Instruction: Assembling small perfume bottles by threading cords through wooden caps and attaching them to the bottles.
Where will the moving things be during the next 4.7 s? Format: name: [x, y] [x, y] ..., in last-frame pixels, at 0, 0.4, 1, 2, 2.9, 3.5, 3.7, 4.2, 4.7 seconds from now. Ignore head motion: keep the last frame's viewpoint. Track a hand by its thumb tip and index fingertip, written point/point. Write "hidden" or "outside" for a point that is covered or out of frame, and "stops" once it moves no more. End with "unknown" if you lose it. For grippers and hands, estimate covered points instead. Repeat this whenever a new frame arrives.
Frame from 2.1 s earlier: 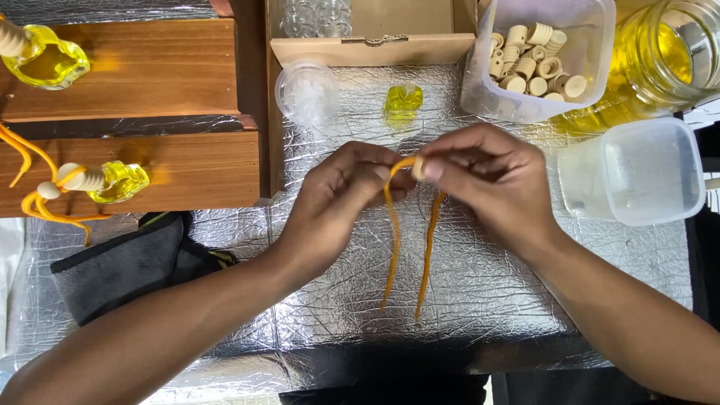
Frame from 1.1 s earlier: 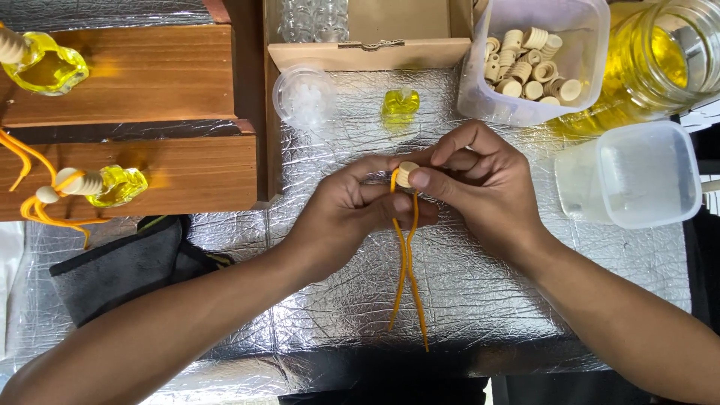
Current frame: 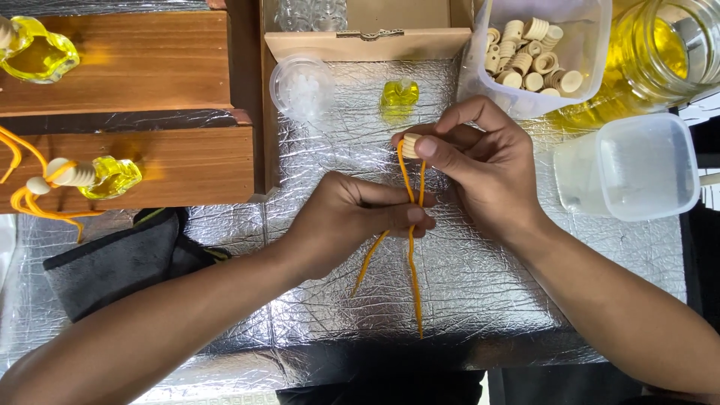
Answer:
ribbed wooden cap: [412, 146] [425, 134] [423, 132] [403, 164] [398, 158] [406, 156] [407, 154] [417, 136] [430, 124]
left hand: [421, 214]/[430, 209] [418, 215]/[436, 216] [425, 248]/[431, 247] [394, 174]/[394, 175] [384, 151]/[386, 161] [399, 185]/[393, 182] [408, 199]/[399, 193] [422, 215]/[401, 207] [424, 238]/[427, 240]
right hand: [419, 148]/[437, 131] [430, 136]/[442, 126] [430, 134]/[441, 125] [410, 165]/[407, 153] [409, 159]/[408, 143] [419, 157]/[417, 139] [417, 157]/[416, 139] [429, 136]/[423, 116] [436, 133]/[439, 114]

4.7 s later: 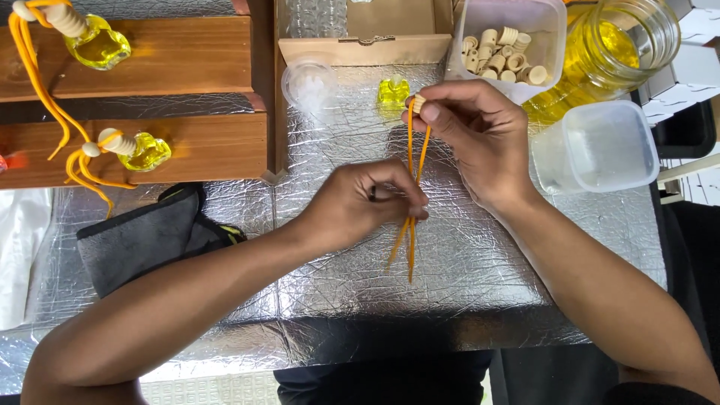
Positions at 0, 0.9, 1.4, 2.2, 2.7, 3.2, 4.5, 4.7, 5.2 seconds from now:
orange cord: [414, 186] [402, 183] [398, 200] [396, 205] [397, 203] [397, 206] [416, 184] [413, 195] [399, 210]
ribbed wooden cap: [419, 105] [405, 124] [395, 140] [395, 144] [396, 144] [401, 142] [428, 97] [405, 125] [394, 145]
left hand: [417, 207]/[419, 206] [382, 157]/[360, 140] [386, 149]/[383, 145] [384, 149]/[387, 145] [384, 141]/[391, 144] [404, 163]/[395, 166] [419, 221]/[428, 204] [406, 179]/[411, 163] [387, 156]/[385, 154]
right hand: [424, 112]/[426, 96] [411, 134]/[412, 114] [398, 151]/[394, 127] [398, 147]/[397, 129] [399, 149]/[399, 128] [408, 147]/[409, 125] [431, 103]/[436, 84] [411, 134]/[410, 115] [399, 153]/[396, 130]

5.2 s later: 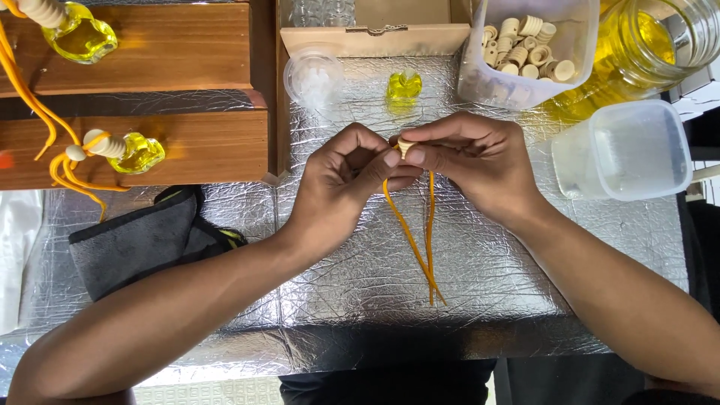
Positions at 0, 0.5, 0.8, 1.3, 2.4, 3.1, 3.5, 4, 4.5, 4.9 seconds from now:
orange cord: [409, 219] [410, 220] [410, 220] [407, 218] [409, 226] [413, 232] [405, 221] [420, 197] [410, 180] [423, 177]
ribbed wooden cap: [405, 149] [408, 150] [409, 150] [405, 158] [412, 153] [405, 151] [410, 147] [436, 117] [452, 102] [471, 88]
left hand: [398, 161]/[395, 160] [399, 165]/[394, 163] [398, 163]/[394, 163] [378, 146]/[388, 152] [403, 176]/[415, 130] [405, 178]/[414, 128] [410, 189]/[420, 154] [425, 208]/[437, 199] [415, 188]/[421, 199] [421, 202]/[439, 202]
right hand: [410, 158]/[407, 132] [414, 161]/[411, 134] [415, 160]/[412, 136] [412, 169]/[409, 146] [418, 169]/[416, 142] [411, 165]/[412, 141] [415, 160]/[420, 133] [437, 127]/[445, 104] [455, 110]/[463, 84] [476, 99]/[482, 76]

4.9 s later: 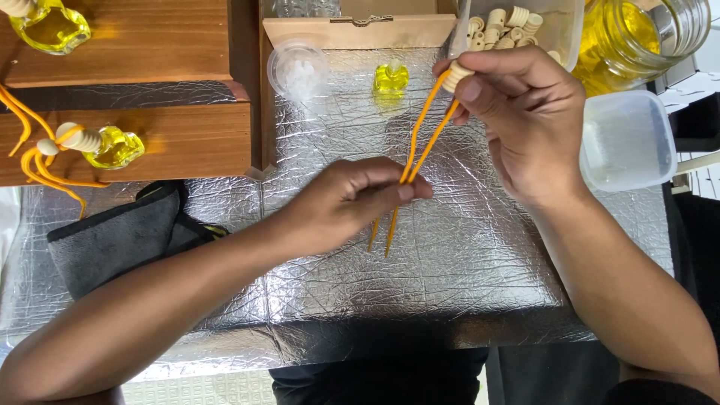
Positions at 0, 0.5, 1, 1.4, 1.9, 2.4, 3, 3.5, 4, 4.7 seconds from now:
orange cord: [411, 169] [409, 180] [415, 169] [419, 166] [423, 164] [420, 181] [390, 188] [386, 190] [385, 195] [387, 207]
ribbed wooden cap: [457, 78] [436, 76] [460, 58] [464, 56] [467, 55] [438, 86] hidden hidden hidden hidden
left hand: [409, 194]/[427, 194] [412, 225]/[411, 221] [416, 239]/[409, 230] [409, 246]/[414, 230] [409, 251]/[415, 235] [418, 258]/[403, 171] [396, 210]/[422, 189] [400, 174]/[413, 166] [398, 167]/[413, 169] [402, 176]/[413, 168]
right hand: [462, 88]/[468, 65] [442, 85]/[444, 60] [463, 68]/[470, 43] [469, 68]/[473, 40] [472, 66]/[478, 40] [441, 97]/[443, 71] [373, 206]/[401, 213] [393, 189]/[398, 186] [419, 145]/[411, 119] [411, 157]/[402, 150]

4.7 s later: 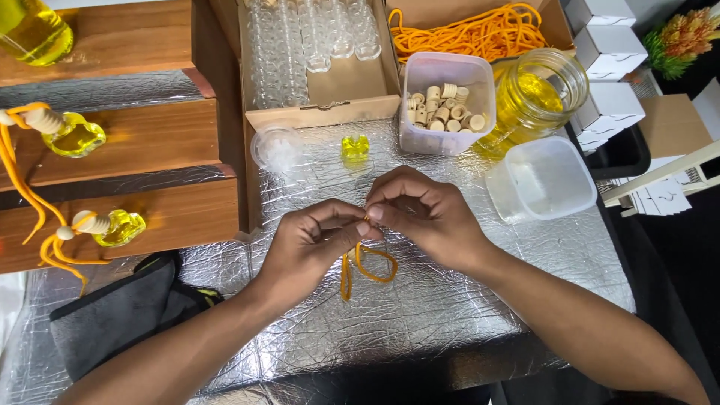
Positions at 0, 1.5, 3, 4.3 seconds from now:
left hand: [368, 229]/[377, 220] [347, 220]/[351, 214] [347, 215]/[355, 217] [350, 214]/[354, 217]
right hand: [374, 211]/[367, 206] [447, 125]/[425, 135] [427, 114]/[428, 124] [415, 135]/[420, 135]

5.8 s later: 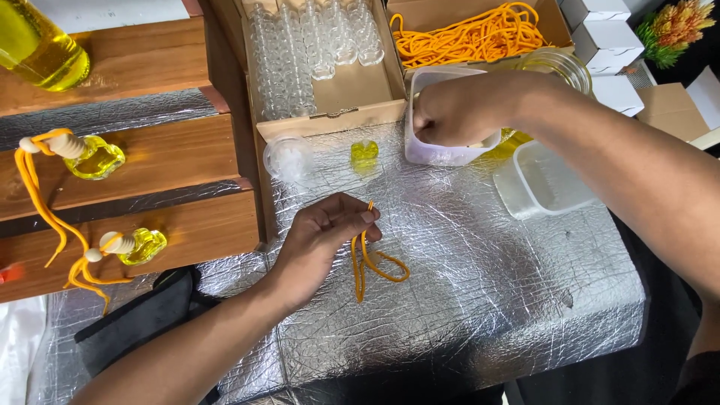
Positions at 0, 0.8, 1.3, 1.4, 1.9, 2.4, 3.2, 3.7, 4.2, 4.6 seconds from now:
translucent plastic tub of wooden caps: [450, 119] [445, 126] [442, 128] [440, 128] [445, 128] [455, 140] [458, 147] [458, 145] [457, 151] [457, 153]
right hand: [430, 135]/[450, 142] [419, 136]/[431, 159] [416, 139]/[431, 161] [418, 144]/[426, 165] [416, 156]/[436, 165] [436, 157]/[452, 180] [440, 172]/[463, 181] [434, 177]/[445, 181] [445, 187]/[448, 190] [455, 145]/[441, 154]

